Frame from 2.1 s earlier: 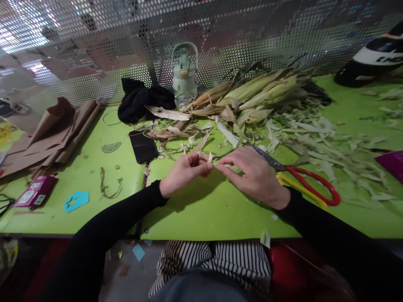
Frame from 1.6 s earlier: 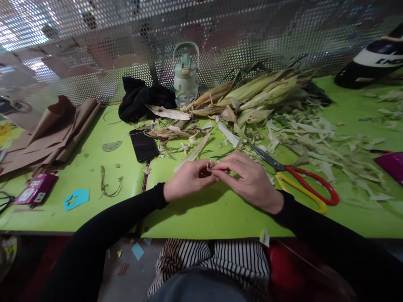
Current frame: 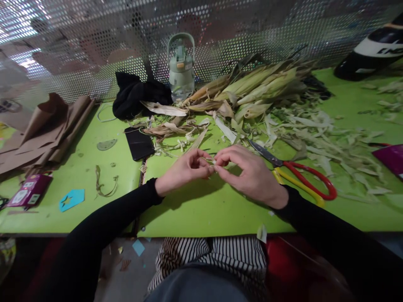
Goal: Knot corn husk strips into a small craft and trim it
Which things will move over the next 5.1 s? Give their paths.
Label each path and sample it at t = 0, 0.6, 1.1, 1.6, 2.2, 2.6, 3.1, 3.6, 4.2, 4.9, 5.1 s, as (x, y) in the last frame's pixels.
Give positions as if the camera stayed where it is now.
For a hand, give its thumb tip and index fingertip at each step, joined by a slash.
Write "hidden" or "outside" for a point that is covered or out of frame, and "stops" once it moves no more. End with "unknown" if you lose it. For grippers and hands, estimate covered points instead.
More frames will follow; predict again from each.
left hand: (215, 170)/(211, 160) (213, 169)/(208, 159) (211, 163)/(207, 158) (218, 169)/(214, 170) (217, 166)/(213, 168) (216, 166)/(213, 167) (214, 165)/(212, 164) (217, 167)/(215, 163) (214, 160)/(208, 162) (211, 169)/(216, 159) (216, 166)/(216, 160)
right hand: (216, 164)/(218, 168) (215, 164)/(214, 166) (217, 163)/(217, 166) (217, 165)/(219, 169) (214, 165)/(216, 159) (215, 164)/(218, 162) (218, 161)/(217, 164) (222, 167)/(214, 169) (221, 159)/(219, 151) (220, 156)/(221, 158) (218, 158)/(218, 158)

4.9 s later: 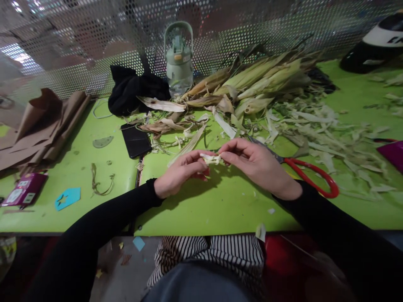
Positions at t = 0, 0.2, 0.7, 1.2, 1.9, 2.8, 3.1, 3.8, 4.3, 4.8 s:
small knotted corn husk strip: (213, 159) (213, 159) (209, 159) (208, 154) (207, 168) (207, 155) (203, 155) (212, 151) (211, 156) (212, 157)
left hand: (209, 166)/(214, 156) (215, 163)/(215, 157) (218, 168)/(211, 157) (215, 160)/(208, 153) (221, 182)/(217, 175) (216, 163)/(210, 156) (212, 160)/(207, 156) (213, 162)/(214, 146) (217, 163)/(211, 153) (217, 163)/(211, 153)
right hand: (218, 153)/(219, 155) (216, 155)/(217, 155) (212, 161)/(213, 164) (217, 155)/(216, 156) (209, 166)/(210, 166) (210, 161)/(220, 172) (216, 160)/(228, 172) (209, 157)/(212, 163) (215, 168)/(220, 176) (217, 168)/(222, 177)

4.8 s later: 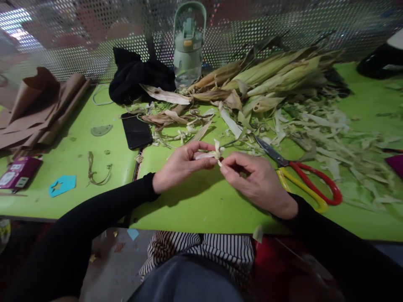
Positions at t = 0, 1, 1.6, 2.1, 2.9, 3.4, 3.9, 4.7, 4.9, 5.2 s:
small knotted corn husk strip: (217, 154) (217, 155) (217, 159) (217, 154) (217, 157) (220, 160) (221, 164) (222, 166) (222, 162) (219, 161)
left hand: (222, 161)/(215, 150) (219, 156)/(217, 155) (216, 161)/(216, 159) (217, 156)/(215, 154) (218, 160)/(217, 155) (221, 161)/(218, 156) (223, 161)/(219, 159) (226, 172)/(222, 166) (224, 167)/(223, 160) (217, 166)/(218, 158)
right hand: (221, 166)/(225, 175) (215, 172)/(220, 170) (220, 165)/(220, 165) (222, 163)/(224, 161) (220, 161)/(220, 158) (223, 164)/(227, 167) (224, 172)/(224, 182) (227, 169)/(226, 171) (228, 165)/(227, 168) (225, 171)/(223, 173)

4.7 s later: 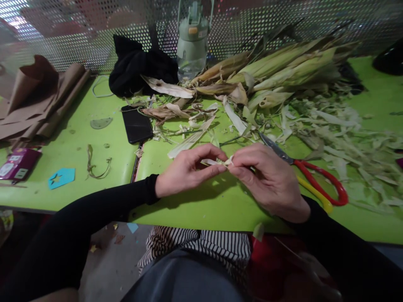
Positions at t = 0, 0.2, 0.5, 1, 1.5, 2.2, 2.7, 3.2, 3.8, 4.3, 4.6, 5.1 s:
small knotted corn husk strip: (225, 163) (226, 158) (223, 157) (186, 115) (221, 149) (222, 156) (228, 172) (217, 166) (216, 166) (220, 165) stops
left hand: (229, 169)/(225, 162) (227, 164)/(226, 156) (220, 162)/(221, 154) (190, 120)/(187, 114) (220, 159)/(218, 144) (220, 160)/(219, 149) (227, 176)/(232, 170) (229, 183)/(221, 165) (223, 178)/(218, 169) (221, 168)/(211, 163) (221, 171)/(215, 179) (217, 155)/(208, 169)
right hand: (230, 166)/(229, 168) (232, 162)/(231, 164) (228, 168)/(226, 170) (204, 216)/(213, 230) (215, 160)/(207, 162) (213, 172)/(218, 182) (229, 157)/(233, 162) (224, 171)/(231, 184) (228, 170)/(234, 181) (221, 158)/(222, 162) (220, 158)/(222, 164) (226, 159)/(229, 164)

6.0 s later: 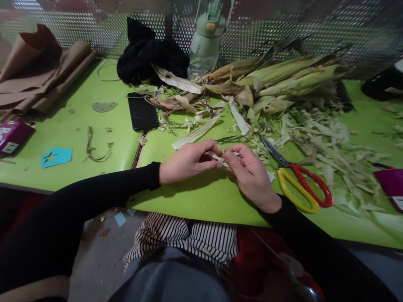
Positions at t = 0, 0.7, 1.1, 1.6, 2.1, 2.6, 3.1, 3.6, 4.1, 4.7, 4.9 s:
small knotted corn husk strip: (222, 159) (223, 156) (226, 157) (222, 157) (224, 154) (229, 163) (224, 153) (224, 159) (225, 164) (232, 167) (232, 167)
left hand: (223, 165)/(219, 158) (226, 161)/(211, 166) (228, 157)/(218, 168) (224, 157)/(230, 166) (228, 156)/(220, 155) (234, 165)/(223, 167) (224, 150)/(218, 152) (223, 161)/(219, 151) (223, 168)/(221, 154) (230, 170)/(224, 157) (232, 172)/(226, 157)
right hand: (224, 151)/(225, 157) (224, 152)/(225, 155) (230, 150)/(229, 153) (223, 155)/(223, 156) (226, 150)/(227, 155) (231, 150)/(231, 160) (227, 149)/(228, 156) (217, 164)/(219, 156) (219, 171)/(223, 165) (221, 174)/(225, 167) (226, 168)/(225, 168)

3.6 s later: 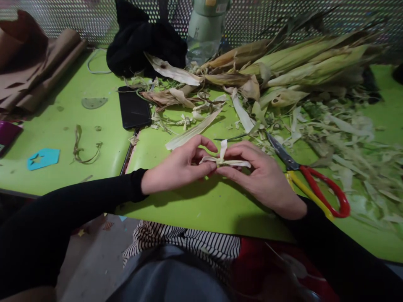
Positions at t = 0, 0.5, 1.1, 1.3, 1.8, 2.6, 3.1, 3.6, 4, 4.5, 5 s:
small knotted corn husk strip: (221, 162) (223, 169) (230, 173) (230, 174) (224, 163) (215, 169) (216, 176) (220, 164) (219, 168) (220, 170) (225, 165)
left hand: (220, 165)/(216, 153) (220, 174)/(218, 157) (227, 177)/(221, 161) (229, 180)/(222, 162) (224, 173)/(221, 158) (231, 178)/(216, 166) (235, 187)/(221, 173) (227, 179)/(217, 164) (226, 177)/(212, 168) (227, 165)/(214, 181) (221, 165)/(215, 178)
right hand: (214, 168)/(217, 159) (215, 177)/(220, 169) (217, 181)/(222, 172) (222, 175)/(222, 174) (223, 163)/(229, 153) (221, 167)/(228, 180) (225, 172)/(239, 188) (228, 166)/(239, 180) (218, 164)/(226, 174) (218, 162)/(226, 177) (213, 171)/(217, 162)

